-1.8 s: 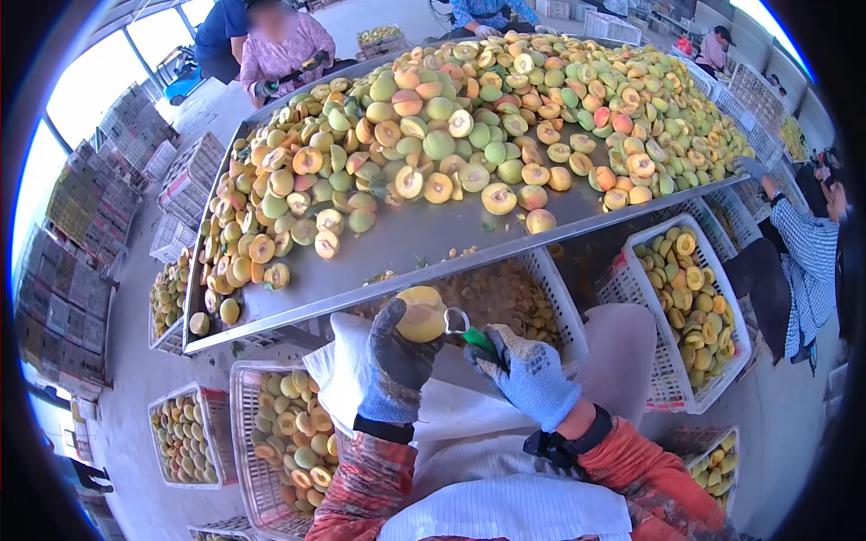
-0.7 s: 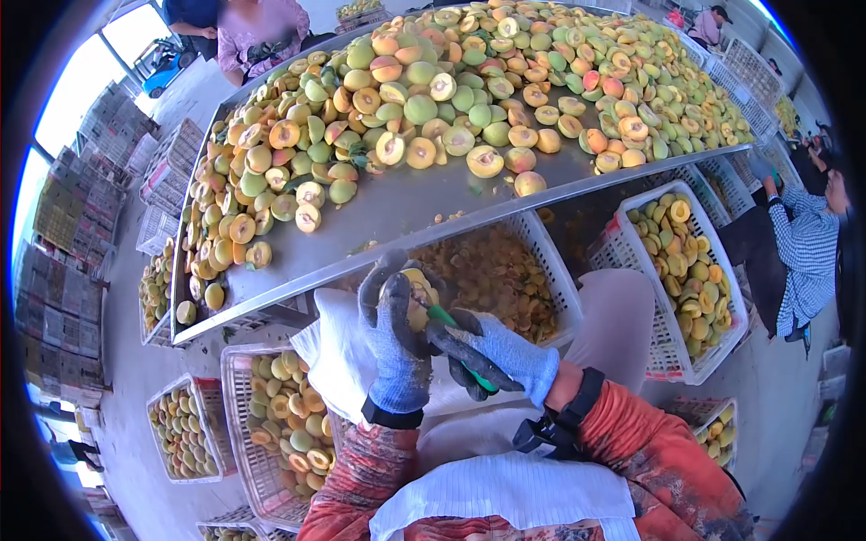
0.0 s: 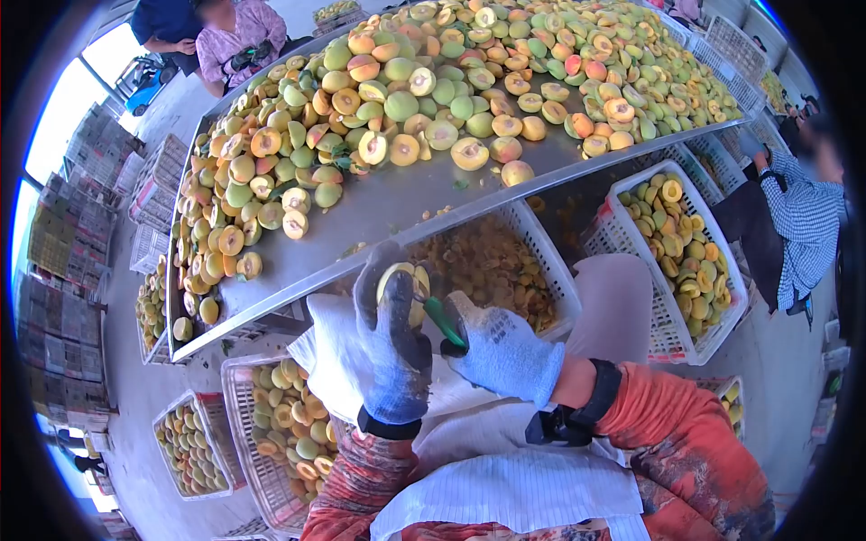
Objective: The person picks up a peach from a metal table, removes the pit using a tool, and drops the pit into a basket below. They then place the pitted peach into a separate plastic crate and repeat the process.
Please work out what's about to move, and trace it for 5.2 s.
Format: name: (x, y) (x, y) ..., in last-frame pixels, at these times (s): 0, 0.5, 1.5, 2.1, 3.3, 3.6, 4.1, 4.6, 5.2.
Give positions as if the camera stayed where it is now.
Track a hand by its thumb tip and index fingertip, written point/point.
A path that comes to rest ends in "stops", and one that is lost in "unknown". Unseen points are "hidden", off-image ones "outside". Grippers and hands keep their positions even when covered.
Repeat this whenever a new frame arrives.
green-handled pitting tool: (440, 316) (430, 319) (440, 304) (448, 303) (463, 273) (452, 294) (460, 313) (517, 267) (500, 274)
yellow peach half: (405, 292) (405, 293) (423, 280) (433, 273) (428, 257) (431, 267) (442, 267) hidden hidden
orange-yellow peach half: (295, 225) (295, 225) (295, 225) (295, 225) (295, 225) (295, 225) (295, 225) (295, 225) (313, 219)
left hand: (395, 280)/(386, 255) (386, 275)/(394, 249) (400, 251)/(408, 239) (424, 241)/(436, 235) (402, 230)/(428, 219) (413, 243)/(428, 232) (420, 237)/(437, 229) (252, 414)/(247, 410) (322, 228)/(307, 221)
right hand: (443, 352)/(450, 306) (446, 348)/(444, 307) (457, 327)/(459, 291) (451, 338)/(450, 324) (490, 289)/(479, 254) (483, 318)/(471, 280) (468, 337)/(465, 295) (515, 292)/(521, 263) (495, 290)/(498, 257)

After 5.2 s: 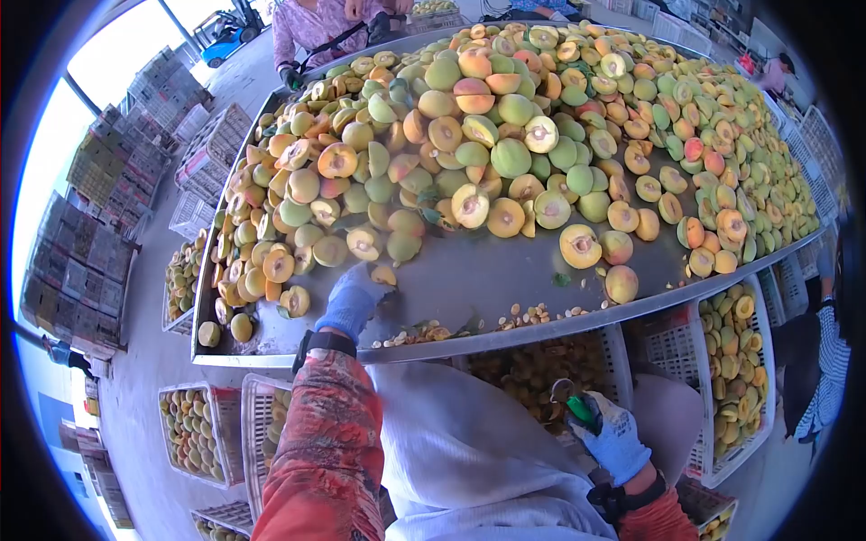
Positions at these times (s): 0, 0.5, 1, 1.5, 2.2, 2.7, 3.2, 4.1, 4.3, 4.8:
green-handled pitting tool: (579, 408) (497, 445) (492, 493) (497, 467) (525, 448) (602, 389) (516, 441) (541, 406) (475, 422) (476, 466)
orange-yellow peach half: (382, 277) (456, 433) (467, 478) (474, 444) (515, 415) (533, 375) (466, 436) hidden hidden hidden
yellow peach half: (295, 300) (295, 300) (295, 300) (295, 300) (295, 300) (295, 300) (295, 300) (321, 315) (364, 367) (439, 457)
peach pit: hidden (460, 426) (471, 431) (481, 435) (510, 414) (575, 355) hidden hidden hidden hidden
left hand: (391, 291)/(373, 272) (427, 397)/(470, 387) (448, 452)/(460, 419) (455, 413)/(472, 393) (495, 381)/(512, 379) (514, 344)/(541, 338) (467, 423)/(465, 386) (327, 308)/(314, 298) (354, 365)/(369, 337) (427, 455)/(427, 418)
right hand: (568, 424)/(582, 390) (492, 466)/(510, 435) (491, 497)/(473, 492) (486, 501)/(498, 464) (514, 482)/(514, 448) (594, 416)/(595, 397) (525, 456)/(523, 425) (533, 421)/(544, 388) (471, 446)/(478, 405) (467, 488)/(489, 455)

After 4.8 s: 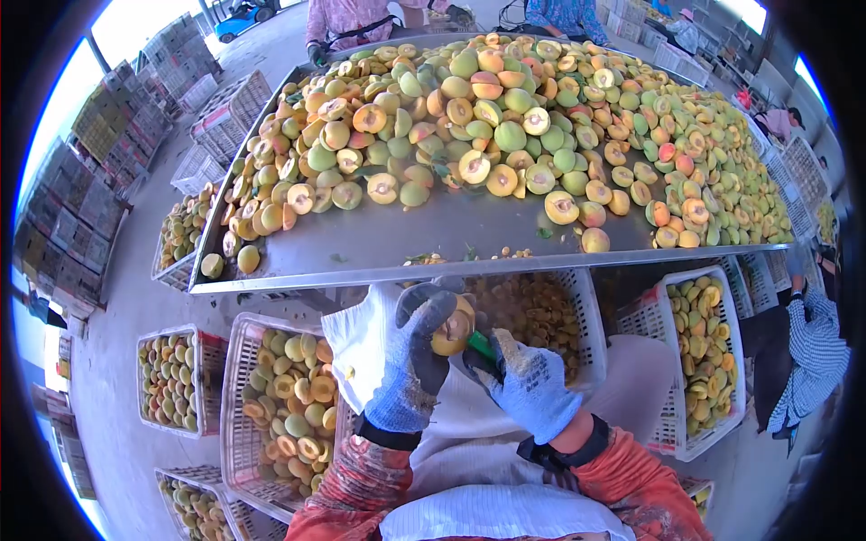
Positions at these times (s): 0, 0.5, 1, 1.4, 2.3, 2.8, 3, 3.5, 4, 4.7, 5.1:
green-handled pitting tool: (480, 345) (485, 374) (487, 358) (510, 355) (525, 380) (583, 342) (565, 343) (555, 329) (520, 351) (504, 342) (536, 324)
yellow peach half: (451, 326) (450, 315) (467, 316) (489, 328) (520, 343) (496, 301) (495, 294) (492, 297) (322, 369) hidden hidden
peach pit: (456, 325) (471, 326) (484, 328) (493, 329) (520, 347) (576, 311) (555, 322) hidden hidden hidden hidden
left hand: (445, 311)/(445, 285) (457, 305)/(452, 283) (469, 305)/(466, 288) (487, 296)/(494, 290) (521, 311)/(529, 309) (487, 271)/(511, 273) (478, 262)/(502, 261) (487, 277)/(509, 264) (314, 373)/(320, 359) (346, 452)/(339, 447) (330, 457)/(323, 449)
right hand: (472, 368)/(491, 336) (473, 363)/(469, 370) (473, 384)/(482, 358) (499, 381)/(511, 346) (520, 409)/(511, 388) (565, 368)/(567, 346) (559, 358)/(572, 341) (543, 344)/(547, 333) (508, 366)/(501, 343) (492, 355)/(492, 338) (525, 337)/(524, 324)

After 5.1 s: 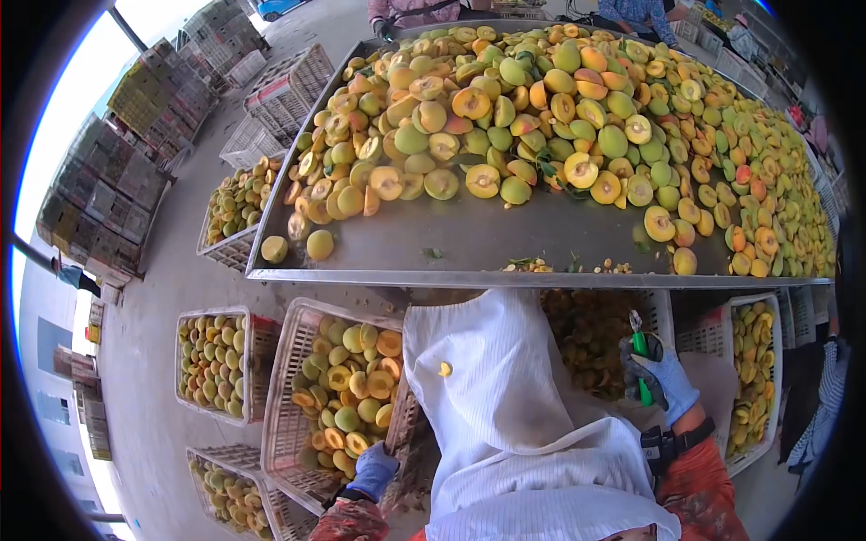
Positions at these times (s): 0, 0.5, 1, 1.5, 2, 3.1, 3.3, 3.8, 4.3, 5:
green-handled pitting tool: (640, 346) (638, 349) (646, 313) (685, 219) (689, 214) (684, 302) (670, 326) (678, 359) (630, 377) (627, 385)
green-yellow peach half: hidden hidden hidden hidden hidden (555, 252) (564, 256) (565, 232) (607, 354) (618, 368)
left hand: (395, 459)/(387, 450) (397, 449)/(388, 442) (351, 302)/(348, 290) (385, 166)/(368, 157) (435, 97)/(422, 83) (552, 261)/(539, 222) (570, 266)/(548, 231) (571, 235)/(562, 216) (598, 322)/(605, 308) (626, 354)/(624, 329)
right hand: (630, 359)/(628, 344) (625, 363)/(625, 354) (633, 328)/(638, 307) (674, 228)/(680, 212) (675, 218)/(680, 207) (676, 312)/(678, 296) (660, 338)/(671, 317) (667, 377)/(676, 346) (626, 399)/(645, 362) (619, 408)/(635, 385)

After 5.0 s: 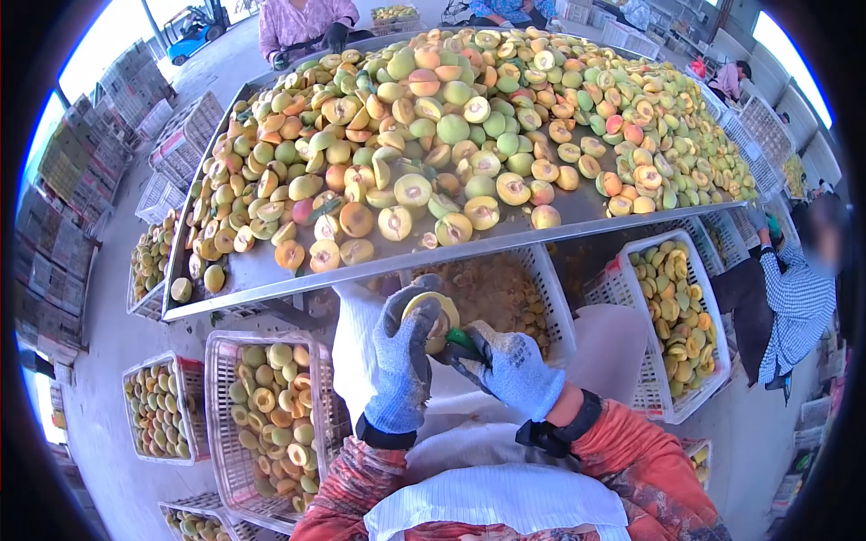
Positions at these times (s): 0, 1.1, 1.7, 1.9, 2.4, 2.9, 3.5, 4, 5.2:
green-handled pitting tool: (460, 338) (474, 346) (464, 337) (470, 333) (463, 356) (464, 357) (502, 327) (549, 284) (493, 320)
green-yellow peach half: (432, 321) (446, 330) (444, 315) (444, 312) (447, 330) (453, 327) (493, 295) (434, 277) (305, 360)
peach pit: hidden (449, 330) (447, 316) (445, 311) (446, 331) (448, 328) (509, 276) (544, 244) hidden
left hand: (429, 304)/(432, 284) (428, 305)/(448, 289) (433, 299)/(435, 277) (424, 292)/(433, 276) (435, 299)/(444, 293) (448, 292)/(460, 289) (493, 267)/(494, 267) (406, 253)/(431, 250) (288, 355)/(283, 339)
right hand: (457, 362)/(471, 337) (470, 362)/(488, 352) (463, 352)/(460, 351) (475, 352)/(485, 313) (464, 380)/(475, 348) (465, 387)/(469, 358) (496, 352)/(487, 341) (547, 301)/(544, 289) (477, 349)/(480, 324)

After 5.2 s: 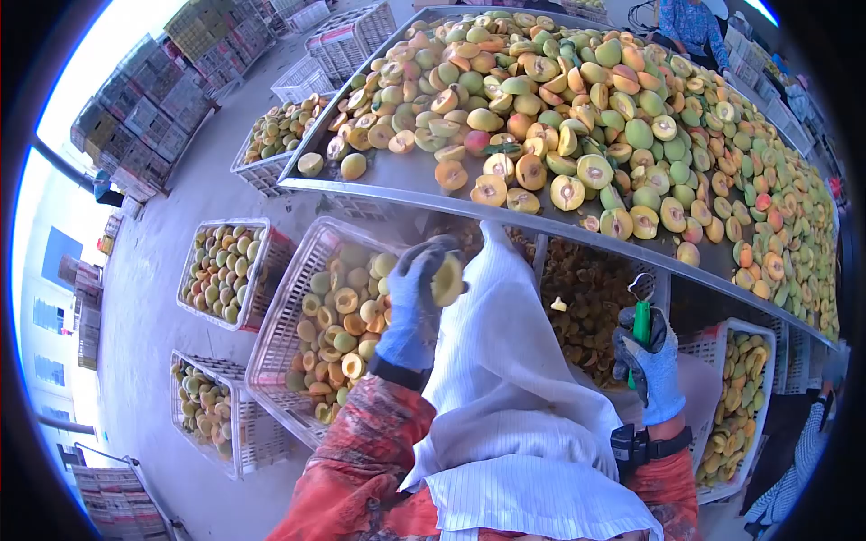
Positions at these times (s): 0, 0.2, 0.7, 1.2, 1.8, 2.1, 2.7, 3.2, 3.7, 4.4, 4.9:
green-handled pitting tool: (641, 322) (645, 330) (639, 338) (591, 314) (587, 338) (598, 320) (597, 343) (639, 332) (660, 328) (652, 312) (592, 318)
orange-yellow peach half: (489, 191) (489, 191) (497, 186) (565, 264) (591, 300) (588, 293) (597, 301) (632, 296) (654, 291) (638, 263) (568, 288)
left hand: (432, 267)/(432, 248) (315, 312)/(301, 303) (499, 199)/(490, 179) (555, 245)/(567, 238) (594, 286)/(594, 265) (576, 265)/(583, 261) (595, 266)/(596, 263) (636, 281)/(645, 273) (665, 265)/(660, 277) (625, 240)/(637, 236) (566, 275)/(577, 262)
right hand: (616, 342)/(627, 321) (627, 342)/(635, 326) (626, 349)/(636, 329) (586, 335)/(603, 305) (582, 348)/(577, 349) (593, 336)/(594, 333) (590, 371)/(582, 348) (635, 353)/(616, 338) (660, 350)/(637, 332) (645, 321)/(644, 314) (582, 339)/(600, 302)

